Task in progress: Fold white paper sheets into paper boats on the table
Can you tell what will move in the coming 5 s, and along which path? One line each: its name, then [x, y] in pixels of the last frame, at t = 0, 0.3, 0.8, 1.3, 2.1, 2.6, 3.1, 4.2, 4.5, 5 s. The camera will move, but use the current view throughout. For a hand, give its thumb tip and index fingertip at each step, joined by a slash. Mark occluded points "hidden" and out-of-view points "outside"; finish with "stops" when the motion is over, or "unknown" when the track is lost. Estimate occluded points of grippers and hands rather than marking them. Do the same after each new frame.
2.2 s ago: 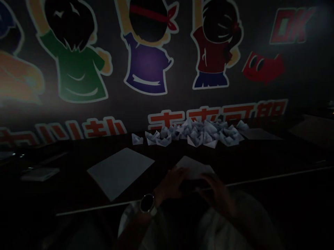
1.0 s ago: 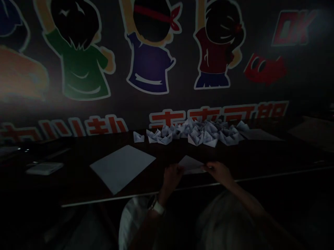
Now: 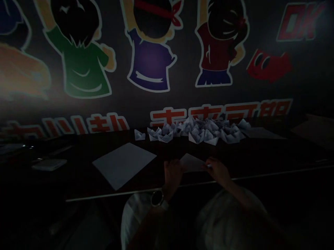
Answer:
left hand: [182, 167]/[182, 165] [199, 180]/[196, 167] [196, 190]/[191, 169] [189, 184]/[191, 168] [194, 188]/[193, 169] [180, 191]/[174, 173] [192, 185]/[192, 171] [179, 169]/[179, 168] [194, 180]/[196, 168] [198, 188]/[198, 172]
right hand: [204, 164]/[206, 167] [205, 164]/[206, 167] [205, 164]/[207, 167] [192, 180]/[189, 167] [199, 187]/[197, 168] [198, 188]/[197, 167] [200, 184]/[197, 172] [204, 167]/[205, 170] [205, 167]/[205, 169] [199, 181]/[195, 166]

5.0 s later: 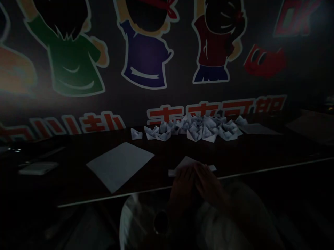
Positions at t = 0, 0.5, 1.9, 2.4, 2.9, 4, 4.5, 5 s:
folded white paper: [190, 165] [191, 167] [172, 197] [177, 196] [186, 186] [200, 172] [201, 173] [209, 178]
left hand: [197, 187]/[197, 170] [183, 185]/[182, 172] [161, 170]/[156, 174] [155, 167]/[153, 167] [168, 153]/[171, 152] [199, 160]/[197, 147] [197, 154]/[200, 146] [196, 155]/[196, 148]
right hand: [198, 179]/[194, 165] [211, 180]/[210, 167] unknown

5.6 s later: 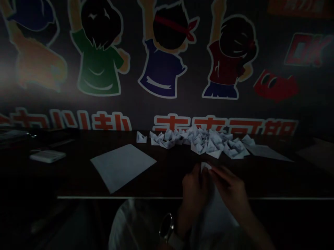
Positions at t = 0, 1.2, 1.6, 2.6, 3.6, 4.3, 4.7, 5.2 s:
folded white paper: [214, 207] [221, 205] [213, 209] [211, 210] [205, 206] [202, 194] [181, 166] [188, 156]
left hand: [205, 170]/[207, 172] [211, 178]/[214, 180] [204, 176]/[207, 181] [201, 177]/[204, 183] [205, 168]/[205, 173] [191, 159]/[189, 168] [162, 153]/[164, 161] [196, 173]/[200, 172]
right hand: [212, 174]/[207, 166] [218, 177]/[213, 174] [213, 177]/[210, 174] [207, 179]/[205, 177] [204, 175]/[201, 175] [211, 168]/[207, 174] [195, 190]/[189, 191] [200, 180]/[195, 181]

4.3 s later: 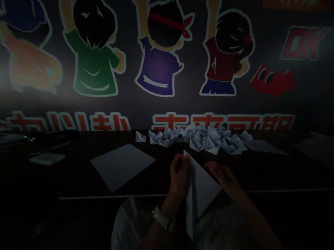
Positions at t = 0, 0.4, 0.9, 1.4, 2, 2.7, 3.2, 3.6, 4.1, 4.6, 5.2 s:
folded white paper: [200, 189] [179, 163] [186, 154] [177, 158] [180, 155] [184, 153] [194, 147] [188, 148] [181, 150] [179, 151] [185, 150]
left hand: [189, 156]/[187, 165] [160, 151]/[162, 160] [193, 170]/[198, 168] [192, 167]/[187, 163] [194, 167]/[188, 161] [195, 165]/[188, 160] [196, 166]/[205, 165] [197, 166]/[201, 168] [194, 164]/[195, 163] [192, 166]/[191, 165] [199, 169]/[198, 167]
right hand: [208, 164]/[204, 170] [193, 186]/[187, 187] [198, 176]/[193, 177] [211, 168]/[199, 172] [203, 176]/[198, 177] [204, 178]/[201, 180] [205, 173]/[206, 177] [203, 174]/[201, 172] [203, 172]/[199, 171] [202, 173]/[199, 173] [203, 176]/[200, 176]

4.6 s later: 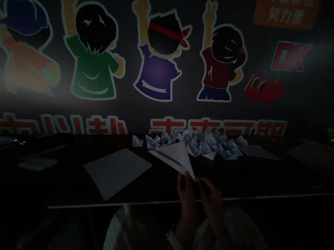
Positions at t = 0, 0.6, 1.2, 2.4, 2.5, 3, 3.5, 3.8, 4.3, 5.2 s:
folded white paper: [176, 157] [182, 156] [184, 154] [201, 164] [200, 164] [203, 159] [191, 162] [189, 164] [188, 165] [185, 180]
left hand: [189, 172]/[189, 171] [197, 176]/[196, 174] [198, 174]/[200, 176] [207, 192]/[199, 165] [206, 191]/[199, 166] [202, 188]/[202, 169] [191, 175]/[187, 168] [183, 168]/[178, 165] [172, 157]/[170, 159] [176, 154]/[178, 150]
right hand: [199, 180]/[196, 180] [200, 183]/[197, 183] [200, 183]/[197, 182] [203, 180]/[201, 171] [204, 180]/[201, 171] [203, 179]/[202, 167] [200, 182]/[207, 166] [198, 186]/[195, 192] [201, 191]/[195, 187] [216, 199]/[206, 186]

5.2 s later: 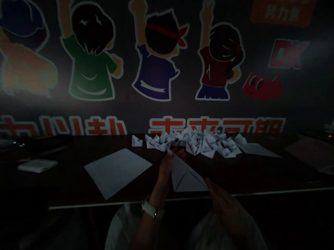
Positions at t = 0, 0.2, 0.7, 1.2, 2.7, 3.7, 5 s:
folded white paper: [184, 178] [185, 180] [189, 191] [203, 196] [207, 195] [205, 204] [204, 180]
left hand: [175, 153]/[177, 149] [173, 150]/[178, 149] [183, 158]/[192, 155] [200, 171]/[202, 163] [207, 173]/[206, 168] [206, 176]/[210, 172] [201, 180]/[193, 160]
right hand: [215, 196]/[205, 184] [216, 198]/[207, 185] [206, 191]/[201, 179] [203, 171]/[200, 168] [210, 173]/[206, 173] [208, 173]/[203, 175] [207, 175]/[201, 169]

